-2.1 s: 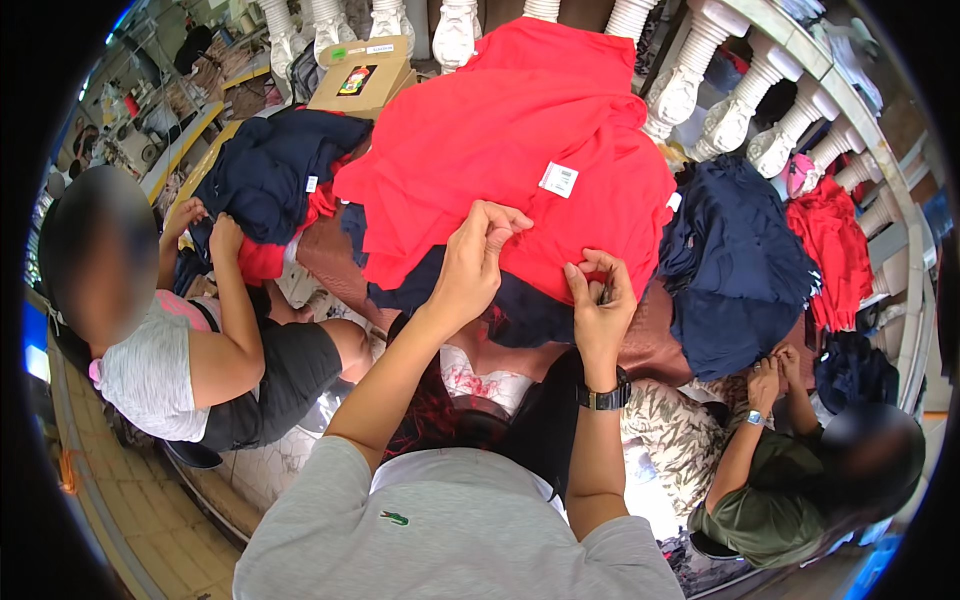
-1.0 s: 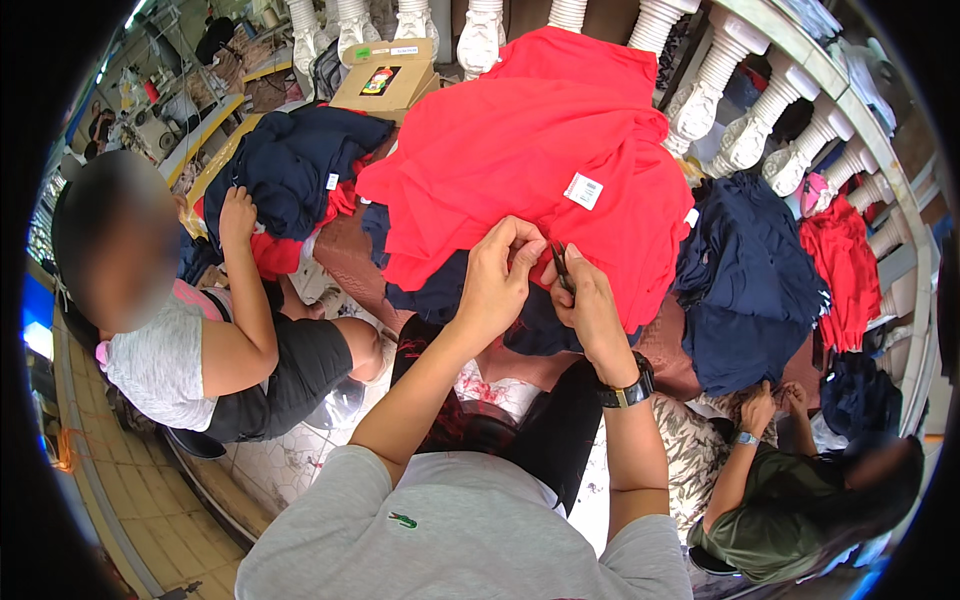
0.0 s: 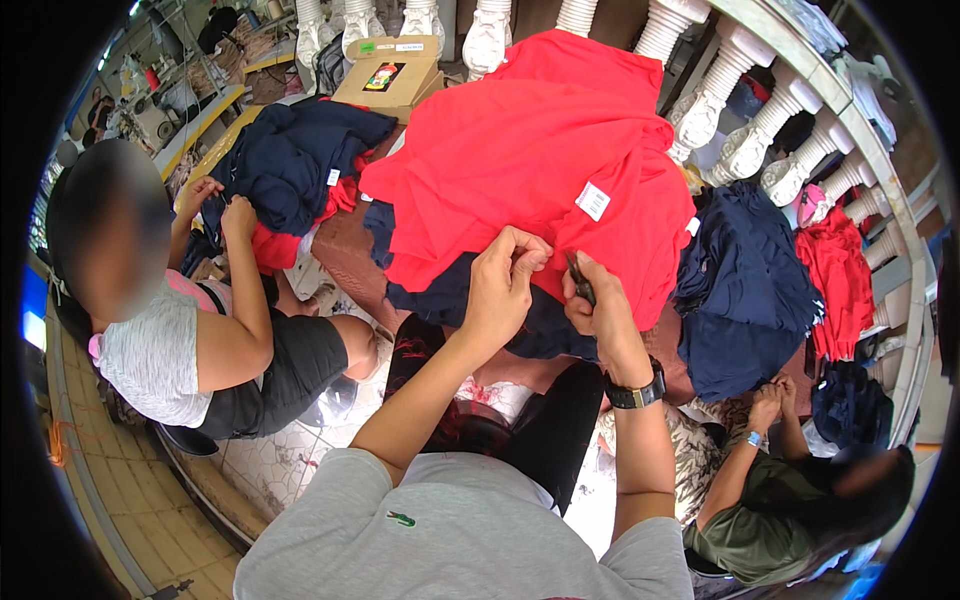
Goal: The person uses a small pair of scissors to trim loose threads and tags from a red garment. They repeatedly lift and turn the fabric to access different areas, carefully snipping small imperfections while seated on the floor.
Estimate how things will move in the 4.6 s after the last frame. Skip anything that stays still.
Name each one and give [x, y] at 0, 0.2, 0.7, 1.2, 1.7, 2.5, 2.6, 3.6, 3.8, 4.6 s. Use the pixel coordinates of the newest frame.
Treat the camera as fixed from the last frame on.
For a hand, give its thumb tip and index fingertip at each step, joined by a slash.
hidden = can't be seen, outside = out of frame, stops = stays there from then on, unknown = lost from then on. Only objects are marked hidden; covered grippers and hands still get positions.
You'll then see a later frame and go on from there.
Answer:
small black thread scissors: [581, 280] [567, 280] [572, 285] [593, 284] [589, 287] [599, 280] [597, 281] [589, 270] [617, 280] [614, 280]
left hand: [540, 247]/[538, 253] [545, 254]/[541, 259] [540, 257]/[538, 252] [532, 265]/[529, 263] [533, 260]/[529, 251] [544, 268]/[539, 266] [544, 269]/[539, 267] [552, 279]/[548, 278] [538, 276]/[535, 275] [542, 281]/[539, 282]
right hand: [584, 254]/[569, 295] [573, 254]/[560, 298] [570, 257]/[568, 295] [573, 280]/[587, 262] [573, 277]/[583, 269] [579, 276]/[597, 263] [580, 276]/[596, 264] [578, 263]/[590, 260] [596, 269]/[614, 266] [590, 266]/[605, 261]

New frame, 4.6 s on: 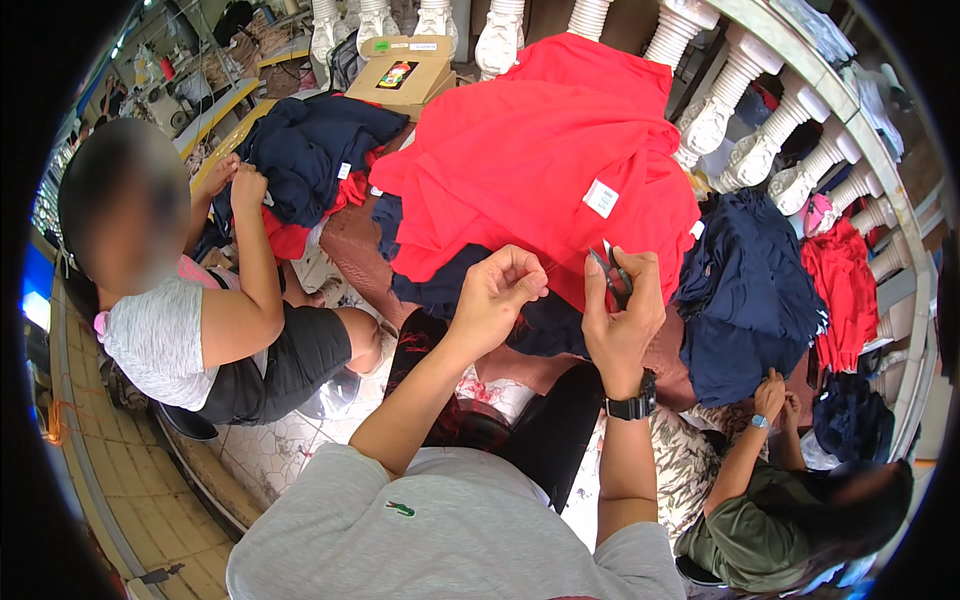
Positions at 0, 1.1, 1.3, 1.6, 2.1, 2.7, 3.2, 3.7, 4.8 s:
small black thread scissors: [615, 276] [589, 269] [613, 286] [585, 285] [656, 219] [656, 223] [650, 237] [588, 273] [613, 280]
left hand: [545, 276]/[542, 276] [559, 287]/[555, 286] [550, 285]/[545, 280] [548, 282]/[545, 276] [567, 183]/[567, 187] [592, 210]/[585, 200] [572, 212]/[568, 212] [566, 210]/[563, 221] [537, 298]/[541, 297]
right hand: [592, 261]/[607, 257] [576, 260]/[588, 256] [582, 275]/[608, 260] [578, 285]/[588, 255] [627, 203]/[619, 211] [628, 207]/[618, 214] [626, 222]/[621, 225] [598, 244]/[564, 277] [611, 262]/[605, 297]

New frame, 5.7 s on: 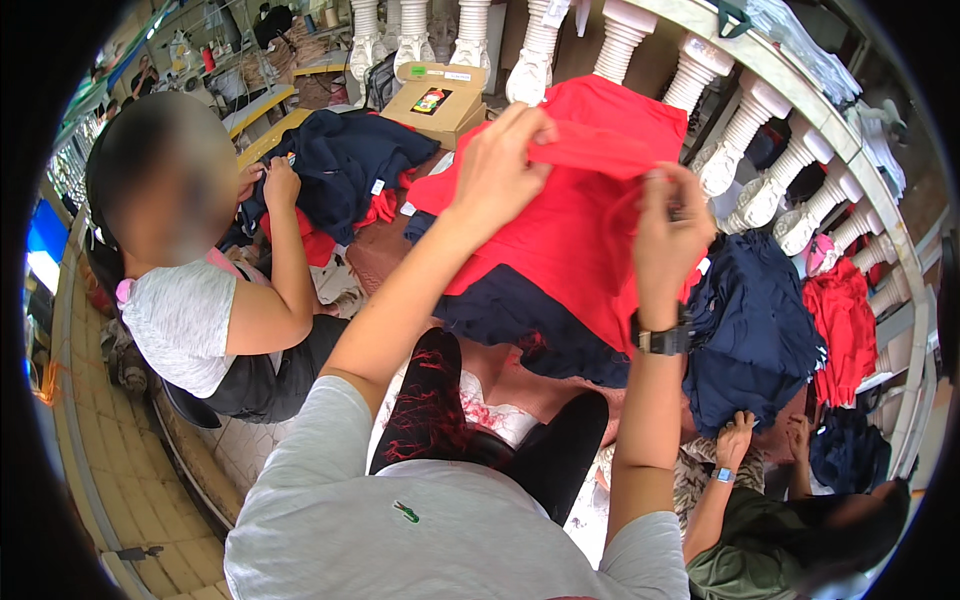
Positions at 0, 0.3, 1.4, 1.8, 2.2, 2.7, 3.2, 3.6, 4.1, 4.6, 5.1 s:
small black thread scissors: [674, 202] [719, 214] [629, 267] [619, 265] [607, 228] [601, 230] [619, 230] [631, 237] [602, 241] [626, 248] [626, 262]
left hand: [533, 156]/[543, 135] [497, 179]/[498, 158] [540, 231]/[542, 206] [568, 219]/[563, 208] [565, 200]/[564, 208] [567, 203]/[567, 210] [559, 223]/[556, 218] [570, 243]/[566, 232] [557, 215]/[559, 220] [542, 275]/[539, 261] [537, 300]/[533, 278]
right hand: [653, 174]/[656, 170] [688, 198]/[702, 192] [613, 254]/[630, 236] [589, 260]/[610, 243] [591, 225]/[611, 206] [588, 228]/[601, 218] [601, 218]/[609, 216] [610, 220]/[615, 216] [586, 239]/[592, 232] [598, 234]/[614, 230] [597, 257]/[606, 248]

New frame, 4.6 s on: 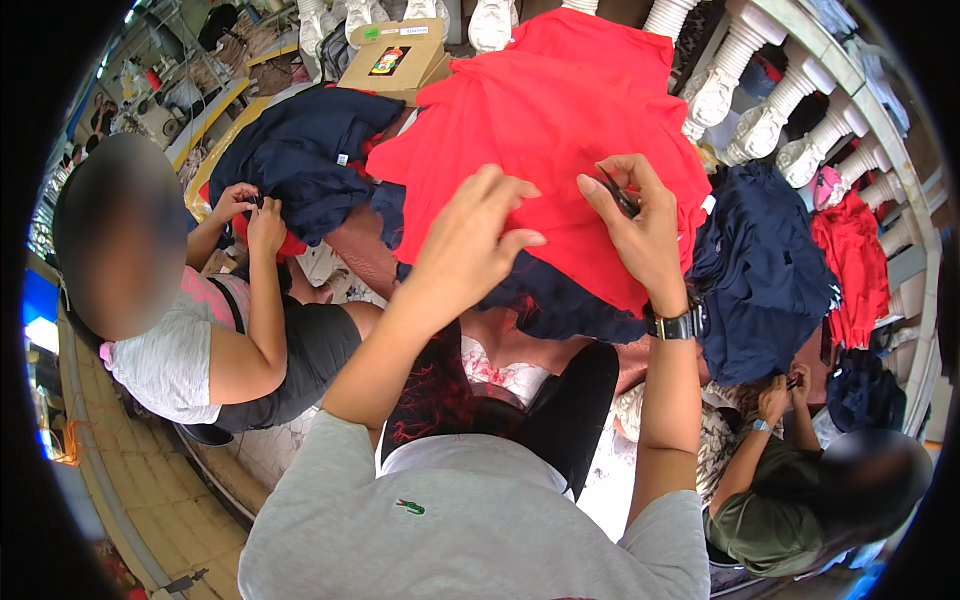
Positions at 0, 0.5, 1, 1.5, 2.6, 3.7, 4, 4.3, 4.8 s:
red shirt: [552, 165] [549, 168] [551, 167] [540, 171] [540, 167] [536, 169] [536, 176] [529, 178] [525, 175]
small black thread scissors: [621, 195] [622, 210] [629, 214] [646, 213] [611, 229] [566, 145] [559, 149] [553, 155] [543, 153]
left hand: [526, 235]/[520, 219] [523, 265]/[515, 241] [447, 219]/[441, 220] [472, 215]/[457, 199] [448, 240]/[441, 230] [506, 136]/[500, 135] [507, 147]/[507, 143] [511, 139]/[508, 142] [507, 136]/[505, 139]
right hand: [586, 182]/[605, 175] [589, 207]/[598, 196] [625, 212]/[628, 190] [613, 217]/[627, 195] [589, 233]/[595, 207] [537, 163]/[550, 130] [532, 164]/[549, 134] [537, 156]/[548, 147] [533, 152]/[541, 147]

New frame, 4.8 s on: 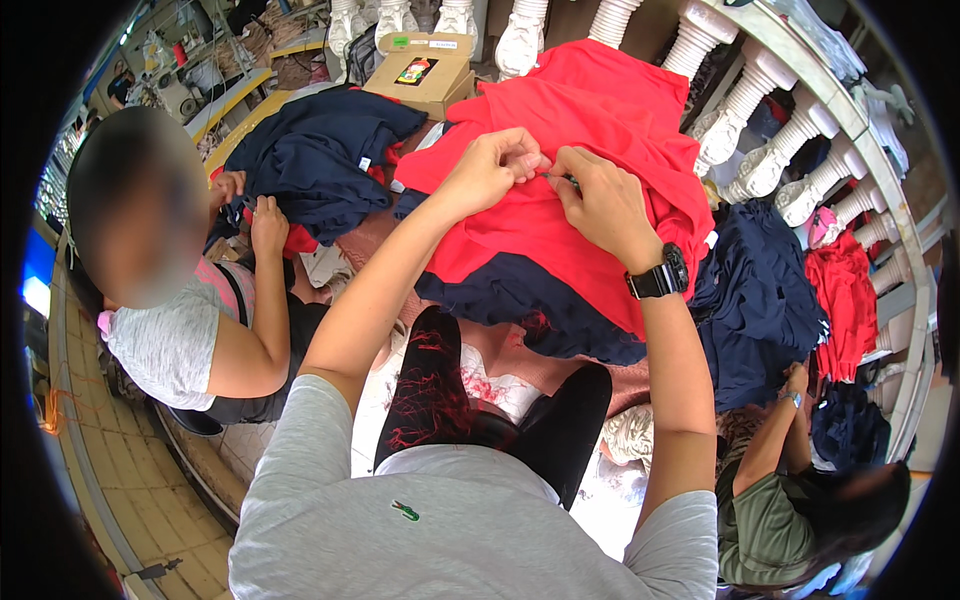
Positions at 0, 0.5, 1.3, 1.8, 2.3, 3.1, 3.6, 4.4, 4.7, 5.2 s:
red shirt: [552, 199] [561, 198] [558, 202] [556, 200] [558, 197] [559, 203] [578, 208] [566, 227] [548, 218] [536, 232]
small black thread scissors: [570, 180] [599, 183] [585, 184] [577, 183] [672, 185] [684, 217] [717, 222] [701, 390] [715, 226] [762, 239]
left hand: [537, 161]/[535, 163] [551, 192]/[536, 189] [539, 165]/[541, 180] [538, 167]/[540, 183] [504, 167]/[493, 143] [499, 386]/[503, 378] [439, 130]/[433, 125] [336, 291]/[347, 272] [381, 210]/[383, 204] [366, 228]/[375, 211]
right hand: [561, 178]/[569, 175] [574, 185]/[589, 167] [572, 184]/[579, 178] [564, 181]/[568, 178] [647, 190]/[670, 165] [672, 214]/[692, 196] [706, 226]/[719, 205] [668, 379]/[676, 369] [694, 211]/[705, 216] [744, 223]/[746, 226]

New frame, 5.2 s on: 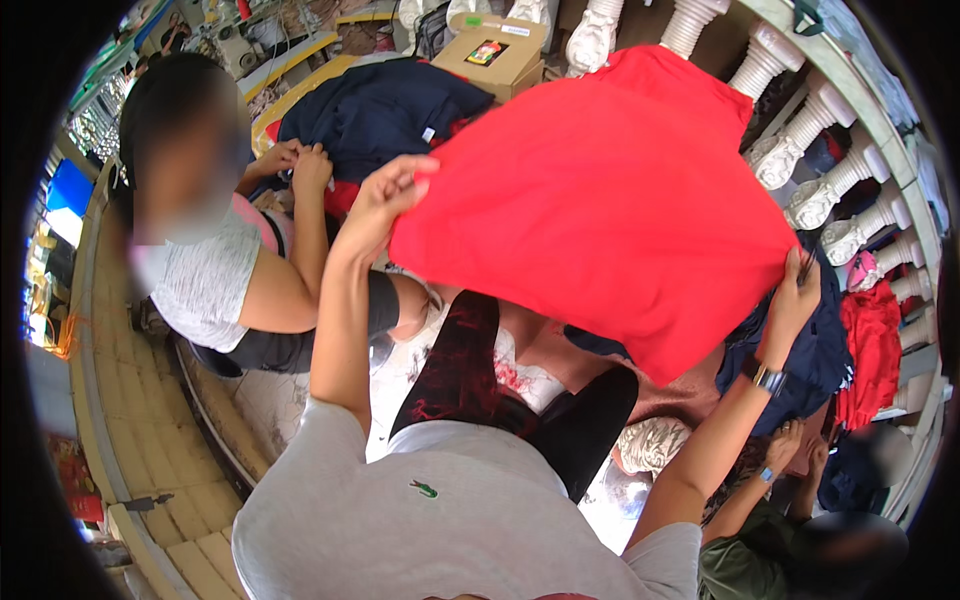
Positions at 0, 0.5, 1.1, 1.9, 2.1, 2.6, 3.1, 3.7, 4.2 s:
red shirt: [593, 222] [627, 218] [624, 195] [625, 194] [622, 190] [624, 198] stops
small black thread scissors: [806, 267] [581, 132] [568, 180] [589, 197] [609, 233] [609, 271] [532, 244] [529, 247] [533, 253]
left hand: [425, 193]/[435, 178] [567, 338]/[598, 309] [518, 174]/[511, 168] [529, 162]/[526, 165] [502, 173]/[502, 180] [523, 215]/[524, 222] [505, 209]/[508, 207] [485, 199]/[484, 184] [451, 203]/[456, 198]
right hand: [791, 248]/[791, 251] [589, 142]/[574, 131] [550, 195]/[567, 178] [563, 198]/[578, 199] [570, 218]/[583, 222] [570, 253]/[581, 258] [519, 220]/[503, 249] [546, 208]/[512, 242] [549, 214]/[514, 247]

